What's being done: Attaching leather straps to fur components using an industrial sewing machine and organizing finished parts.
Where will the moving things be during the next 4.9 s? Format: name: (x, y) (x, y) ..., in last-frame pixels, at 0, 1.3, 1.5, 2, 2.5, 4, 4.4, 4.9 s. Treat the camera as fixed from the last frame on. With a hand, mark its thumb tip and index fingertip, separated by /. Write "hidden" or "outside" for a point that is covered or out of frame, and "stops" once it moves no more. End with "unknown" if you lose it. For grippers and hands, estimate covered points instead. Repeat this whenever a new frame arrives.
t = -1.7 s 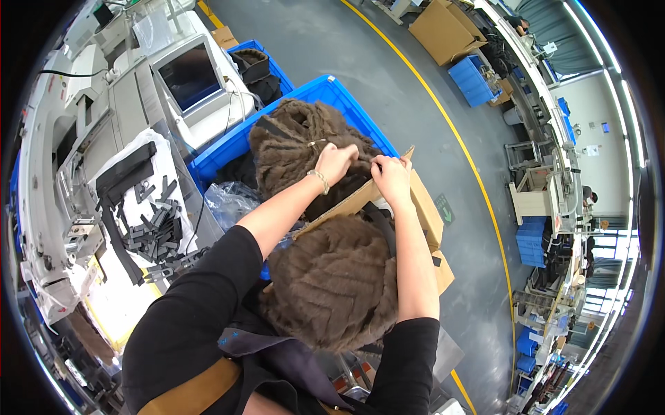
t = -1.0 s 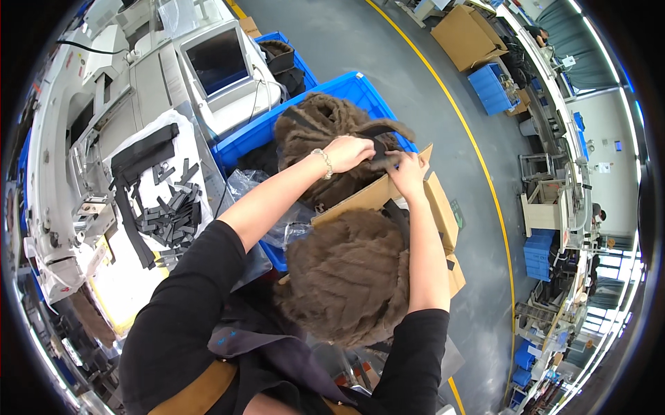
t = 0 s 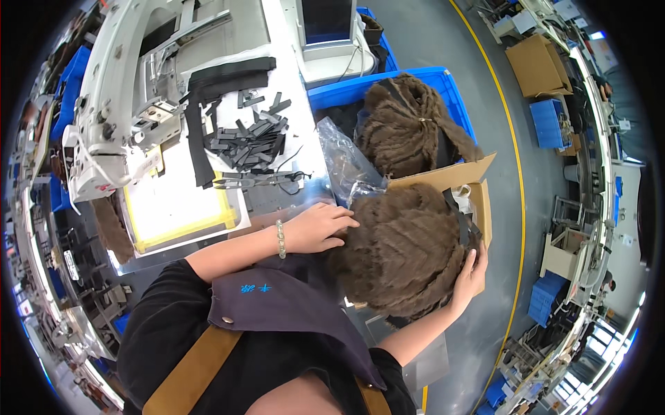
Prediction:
white cloth with pile of black straps: (247, 135) (247, 135) (247, 135) (247, 135) (253, 134) (249, 114) stops
handful of short black straps: (249, 181) (249, 181) (249, 181) (267, 192) (260, 188) stops
metal pliers: (229, 183) (237, 207) (238, 209) (240, 215) (241, 220) stops
metal thread snips: (279, 177) (275, 190) (279, 199) (293, 211) (301, 202) stops
left hand: (340, 244)/(357, 223) (245, 215)/(242, 206) (255, 210)/(252, 195) (267, 213)/(282, 197) (238, 172)/(243, 164) (258, 201)/(250, 167) (258, 199)/(258, 178) (257, 201)/(255, 180)
right hand: (471, 252)/(480, 242) (293, 200)/(290, 183) (296, 203)/(294, 193) (314, 217)/(308, 205) (293, 168)/(290, 161) (287, 192)/(289, 170) (270, 189)/(271, 178) (270, 193)/(272, 183)

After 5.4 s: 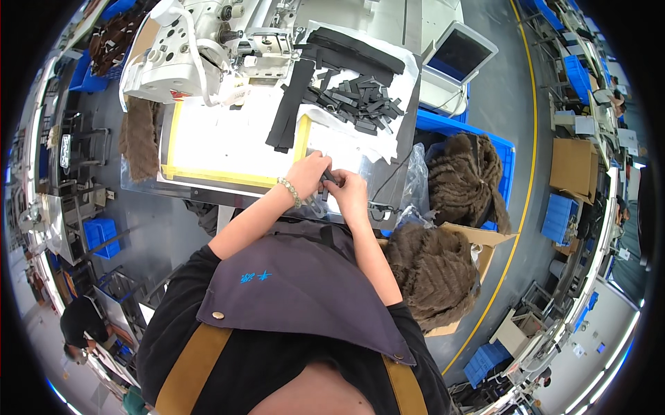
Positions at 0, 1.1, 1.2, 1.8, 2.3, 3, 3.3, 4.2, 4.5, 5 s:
tied brown fur bundle: (465, 181) (465, 181) (465, 181) (465, 181) (466, 178) (465, 190) (464, 192) (465, 190) (471, 201) (468, 196)
left hand: (317, 183)/(325, 168) (326, 110)/(343, 99) (323, 108)/(340, 96) (372, 166)/(385, 157) (426, 167)/(430, 165) (457, 223)/(467, 221) (442, 197)/(446, 192) (461, 169)/(462, 160) (477, 186)/(486, 187) (487, 164)/(486, 153)
right hand: (327, 184)/(331, 177) (382, 146)/(389, 127) (396, 147)/(404, 128) (497, 224)/(508, 216) (459, 212)/(462, 210) (464, 197)/(464, 186) (477, 197)/(475, 189) (487, 216)/(488, 208) (498, 211)/(507, 195) (467, 226)/(475, 211)

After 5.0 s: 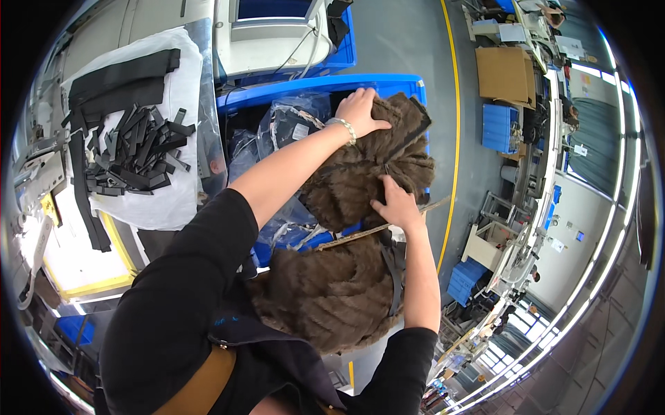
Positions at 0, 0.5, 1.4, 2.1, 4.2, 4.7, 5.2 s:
leopard-print fabric strip: hidden hidden (357, 142) (365, 136) hidden (451, 128) (513, 224)
left hand: (384, 115)/(379, 99) (364, 137)/(366, 139) (346, 174)/(354, 152) (361, 133)/(363, 132) unknown
right hand: (376, 204)/(383, 178) (388, 184)/(393, 167) (376, 162)/(378, 150) (369, 163)/(374, 156) (417, 192)/(419, 191) (374, 233)/(372, 175) (503, 298)/(497, 291)

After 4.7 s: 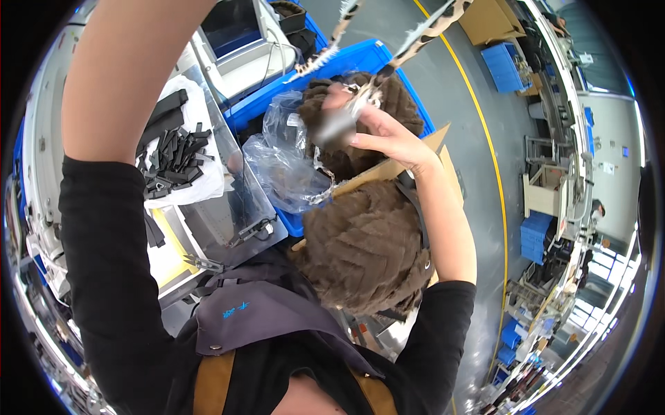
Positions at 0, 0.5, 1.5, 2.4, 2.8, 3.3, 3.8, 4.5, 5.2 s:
stack of brown fur panels with straps: (364, 247) (364, 247) (364, 247) (377, 245) (367, 240) (368, 243) (369, 251) (369, 253) (363, 238)
leopard-print fabric strip: (400, 57) (468, 86) (415, 65) (404, 158) stops
right hand: (347, 145)/(331, 106) (518, 171)/(512, 170) (532, 126)/(525, 108) (417, 275)/(430, 268) (382, 278)/(391, 275) (372, 294)/(388, 287) (379, 294)/(397, 288) (399, 276)/(420, 272) (392, 287)/(408, 282)

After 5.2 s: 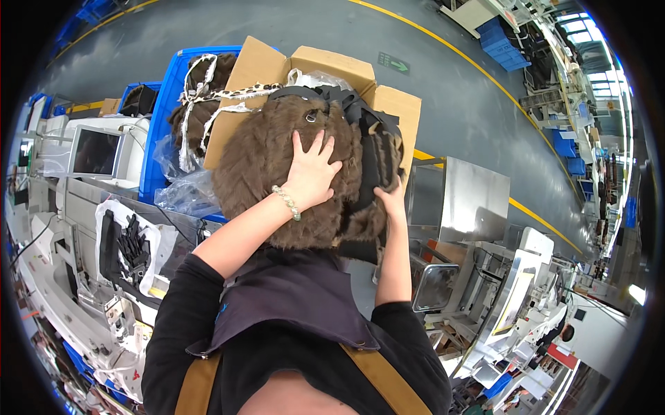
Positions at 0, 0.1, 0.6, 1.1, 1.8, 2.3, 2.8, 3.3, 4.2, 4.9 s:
stack of brown fur panels with straps: (301, 174) (300, 175) (299, 169) (297, 167) (298, 178) (318, 185) (311, 181) (315, 183) (322, 187) (336, 188)
left hand: (329, 192)/(335, 165) (324, 191)/(331, 164) (351, 169)/(358, 161) (328, 217)/(327, 214) (269, 133)/(234, 104) (322, 194)/(283, 142) (287, 152)/(254, 135) (293, 133)/(285, 116) (293, 147)/(265, 138) (301, 162)/(277, 135)
right hand: (373, 188)/(389, 171) (379, 198)/(393, 179) (371, 185)/(395, 169) (365, 189)/(384, 170) (361, 184)/(386, 165) (357, 176)/(370, 164) (364, 173)/(380, 159) (381, 178)/(400, 163) (382, 170)/(363, 173) (406, 166)/(388, 172)

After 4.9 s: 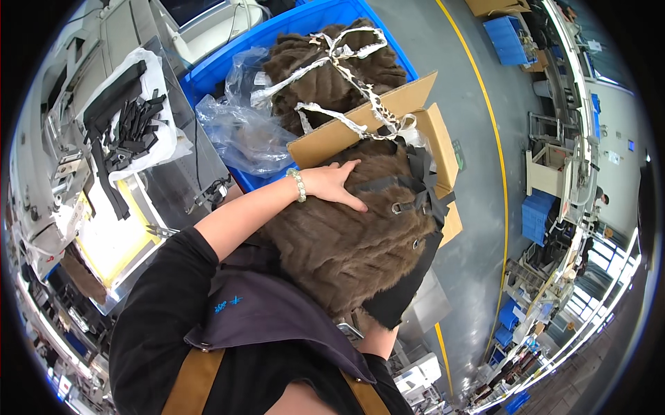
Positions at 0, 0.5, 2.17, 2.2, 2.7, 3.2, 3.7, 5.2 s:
stack of brown fur panels with straps: (348, 230) (341, 226) (347, 224) (343, 223) (340, 215) (340, 221) (342, 225) (320, 231)
left hand: (361, 213)/(356, 159) (356, 206)/(353, 161) (334, 191)/(332, 169) (334, 191)/(333, 171) (350, 169)/(350, 163) (354, 211)/(363, 177) (351, 262)/(374, 231) (332, 277)/(349, 215)
right hand: (412, 268)/(394, 256) (413, 272)/(400, 263) (364, 237)/(380, 228) (358, 235)/(375, 225) (373, 236)/(414, 218) (389, 229)/(409, 214) (399, 242)/(416, 228) (416, 247)/(409, 206)

